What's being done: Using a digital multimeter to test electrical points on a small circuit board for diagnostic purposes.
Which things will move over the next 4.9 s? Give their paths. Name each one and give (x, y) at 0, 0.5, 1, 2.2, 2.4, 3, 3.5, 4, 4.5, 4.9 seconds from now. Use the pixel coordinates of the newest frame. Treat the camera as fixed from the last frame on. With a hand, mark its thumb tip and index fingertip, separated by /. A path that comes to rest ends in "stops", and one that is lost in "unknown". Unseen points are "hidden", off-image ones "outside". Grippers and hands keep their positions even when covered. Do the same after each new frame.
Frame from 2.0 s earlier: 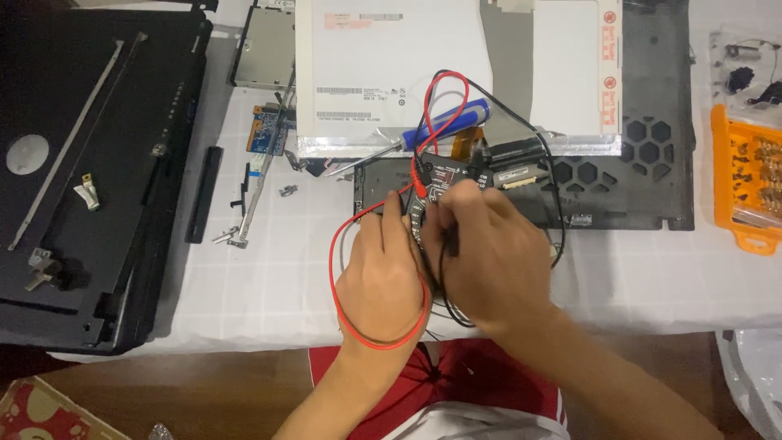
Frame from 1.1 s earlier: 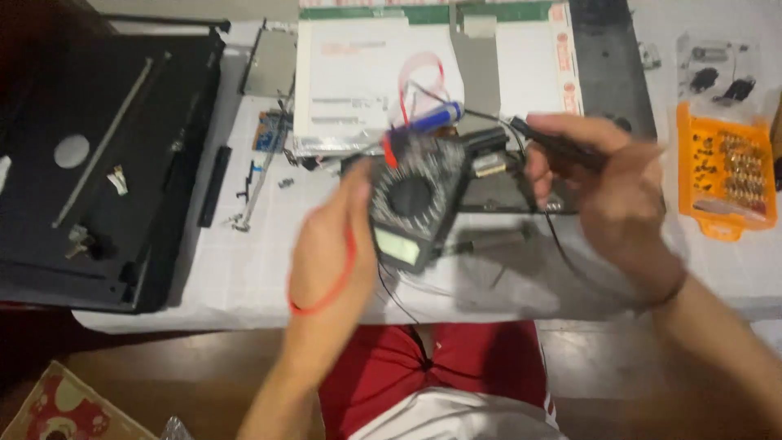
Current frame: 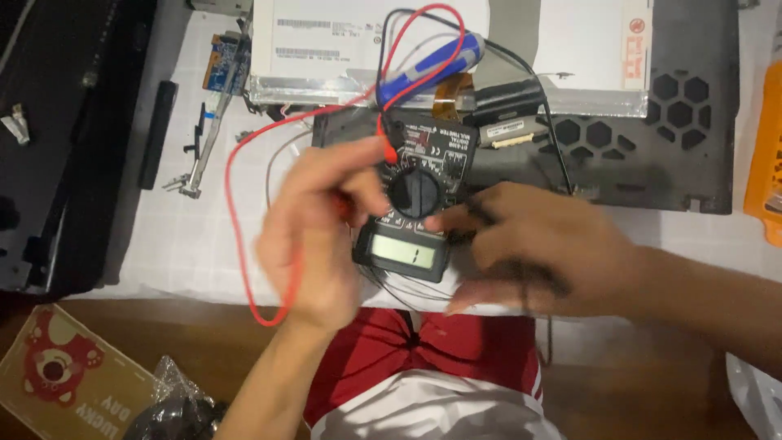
black digital multimeter: (415, 196) (385, 179) outside outside outside (410, 35) (428, 15) (443, 74) (468, 60) (435, 127)
red test probe: (342, 205) (298, 160) (228, 89) (421, 189) (457, 187) (295, 170) (239, 175) (270, 190) (272, 169) (159, 136)
black test probe: (513, 244) (482, 241) (451, 11) (525, 176) (549, 183) outside outside (515, 35) (555, 19) (489, 91)
blue-handled screwdriver: (409, 81) (409, 81) (409, 81) (409, 81) (409, 81) (409, 81) (359, 163) (383, 179) (380, 188) (253, 155)
left hand: (313, 196)/(372, 143) (292, 249)/(388, 205) (73, 56)/outside (382, 178)/(438, 148) (389, 207)/(452, 216) (374, 172)/(362, 130) (330, 149)/(320, 180) (360, 185)/(381, 130) (363, 179)/(365, 159) (225, 177)/(230, 112)
right hand: (466, 283)/(471, 262) (432, 282)/(465, 270) (409, 98)/(458, 84) (468, 210)/(521, 216) (481, 189)/(532, 186) (426, 155)/(464, 9) (423, 147)/outside (426, 181)/(508, 62) (444, 177)/(546, 53) (431, 228)/(484, 123)

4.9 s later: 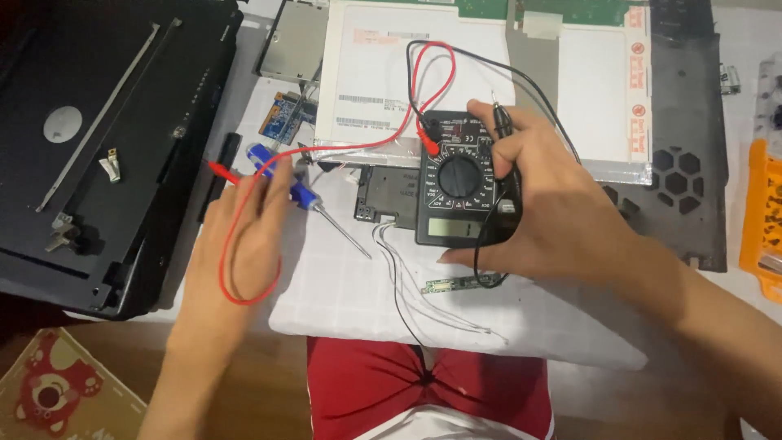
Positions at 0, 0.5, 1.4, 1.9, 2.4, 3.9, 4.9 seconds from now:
black digital multimeter: (459, 178) (455, 205) (445, 166) stops
red test probe: (227, 175) (345, 208) (447, 228) (449, 221) (451, 241) (420, 254) (417, 250)
black test probe: (506, 153) (511, 179) (544, 195) (547, 180) (543, 196) (546, 270) (545, 272)
blue-handled screwdriver: (298, 193) (299, 177) stops
left hand: (274, 211)/(287, 158) (284, 208)/(322, 186) (385, 209)/(443, 191) (393, 239)/(381, 210) (407, 246)/(396, 249) (374, 243)/(373, 248) (372, 237)/(371, 239)
right hand: (452, 263)/(501, 178) (443, 302)/(502, 229) (497, 256)/(553, 234) (503, 241)/(560, 218) (502, 253)/(551, 232) (514, 287)/(507, 272) (512, 287)/(507, 268)

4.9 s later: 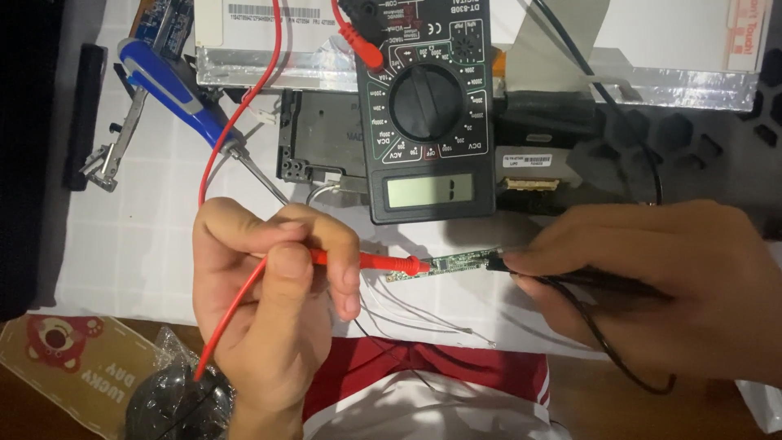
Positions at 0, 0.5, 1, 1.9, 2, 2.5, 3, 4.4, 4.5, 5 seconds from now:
left hand: (291, 244)/(289, 249) (293, 245)/(289, 248) (293, 244)/(288, 249) (296, 251)/(285, 254) (294, 250)/(287, 253) (295, 250)/(288, 254) (296, 245)/(287, 253) (293, 262)/(285, 262) (291, 269)/(286, 267) (302, 286)/(281, 282)

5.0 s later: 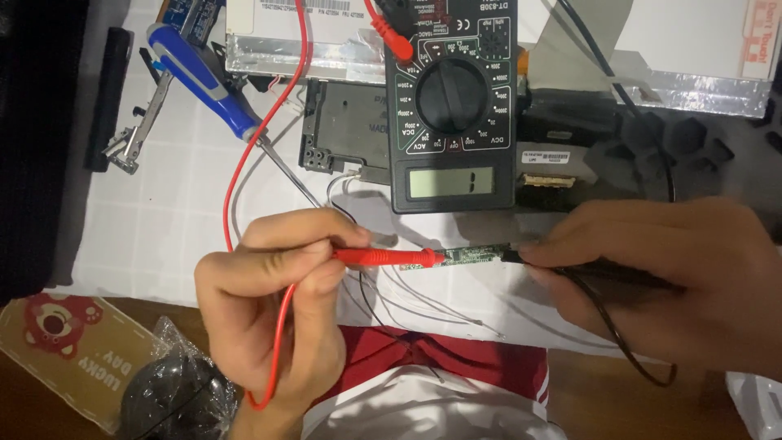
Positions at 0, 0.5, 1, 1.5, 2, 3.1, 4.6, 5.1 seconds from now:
red test probe: (387, 257) (401, 283) (397, 284) (389, 251) (377, 249) (373, 238) (387, 245) (394, 271)
left hand: (328, 265)/(308, 260) (348, 291)/(360, 318) (357, 306)/(333, 327) (334, 256)/(303, 272) (316, 247)/(297, 248) (316, 230)/(286, 242) (328, 243)/(311, 240) (362, 310)/(361, 276)

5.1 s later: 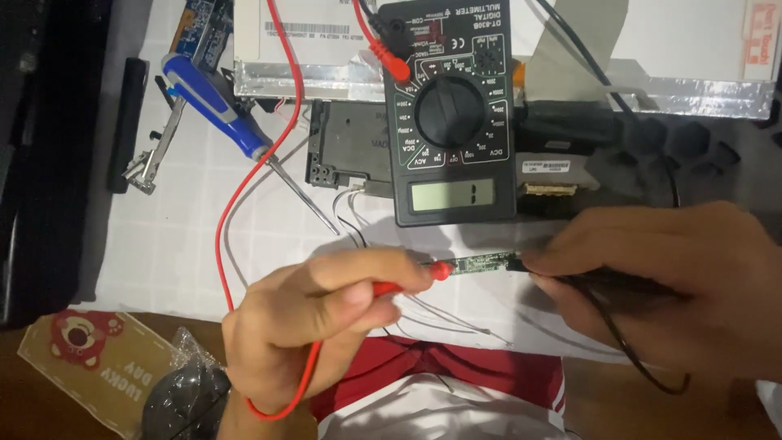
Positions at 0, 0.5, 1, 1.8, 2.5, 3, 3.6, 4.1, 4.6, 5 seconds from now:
red test probe: (397, 284) (406, 272) (410, 274) (406, 269) (422, 287) (411, 327) (452, 363) (484, 335) (444, 314) (417, 300)
black test probe: (596, 276) (598, 275) (602, 275) (599, 276) (579, 266) (490, 279) (509, 287) (671, 255) (603, 279) (595, 276)
narrow green circuit board: (469, 264) (469, 264) (469, 264) (469, 264) (469, 264) hidden hidden (522, 320) (501, 282) (504, 263)
left hand: (368, 321)/(363, 289) (357, 316)/(362, 280) (374, 320)/(366, 276) (416, 315)/(368, 260) (403, 318)/(370, 312) (411, 363)/(393, 351) (460, 392)/(429, 397) (444, 341)/(412, 362) (513, 374)/(462, 388) (493, 371)/(467, 368)
right hand: (547, 292)/(534, 265) (543, 293)/(542, 271) (545, 288)/(544, 272) (550, 303)/(537, 267) (560, 329)/(531, 294) (482, 307)/(496, 332) (498, 313)/(521, 343) (598, 334)/(584, 285) (593, 335)/(555, 305) (583, 319)/(547, 294)

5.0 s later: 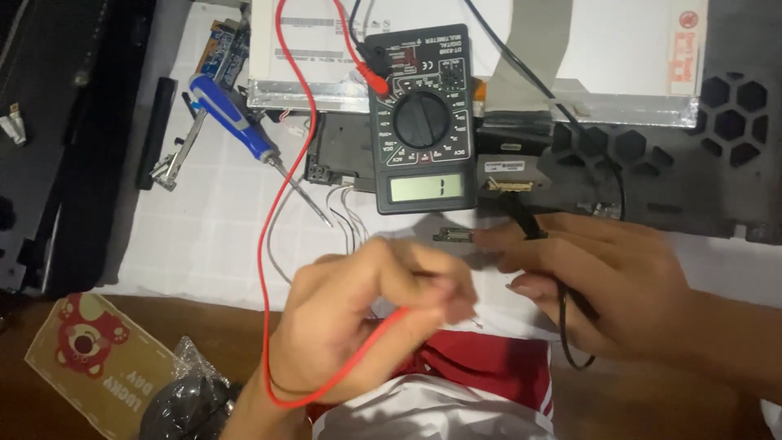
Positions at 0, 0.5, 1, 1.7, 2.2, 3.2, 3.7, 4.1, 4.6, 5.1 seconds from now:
red test probe: (389, 260) (367, 250) (368, 237) (392, 240) (398, 257) (392, 254) (389, 251) stops
black test probe: (541, 251) (567, 244) (570, 247) (588, 237) (563, 239) (539, 262) stops
narrow green circuit board: (462, 235) (451, 250) stops
left hand: (441, 307)/(422, 306) (328, 247)/(305, 252) (317, 228)/(297, 240) (352, 258)/(329, 265) (357, 265)/(332, 274) (355, 254)/(324, 261) (350, 251)/(325, 255) stops
right hand: (529, 284)/(506, 269) (587, 291)/(530, 277) (560, 269)/(527, 213) (574, 280)/(525, 232) (566, 297)/(513, 253) (510, 295)/(504, 262) (507, 280)/(504, 265) stops

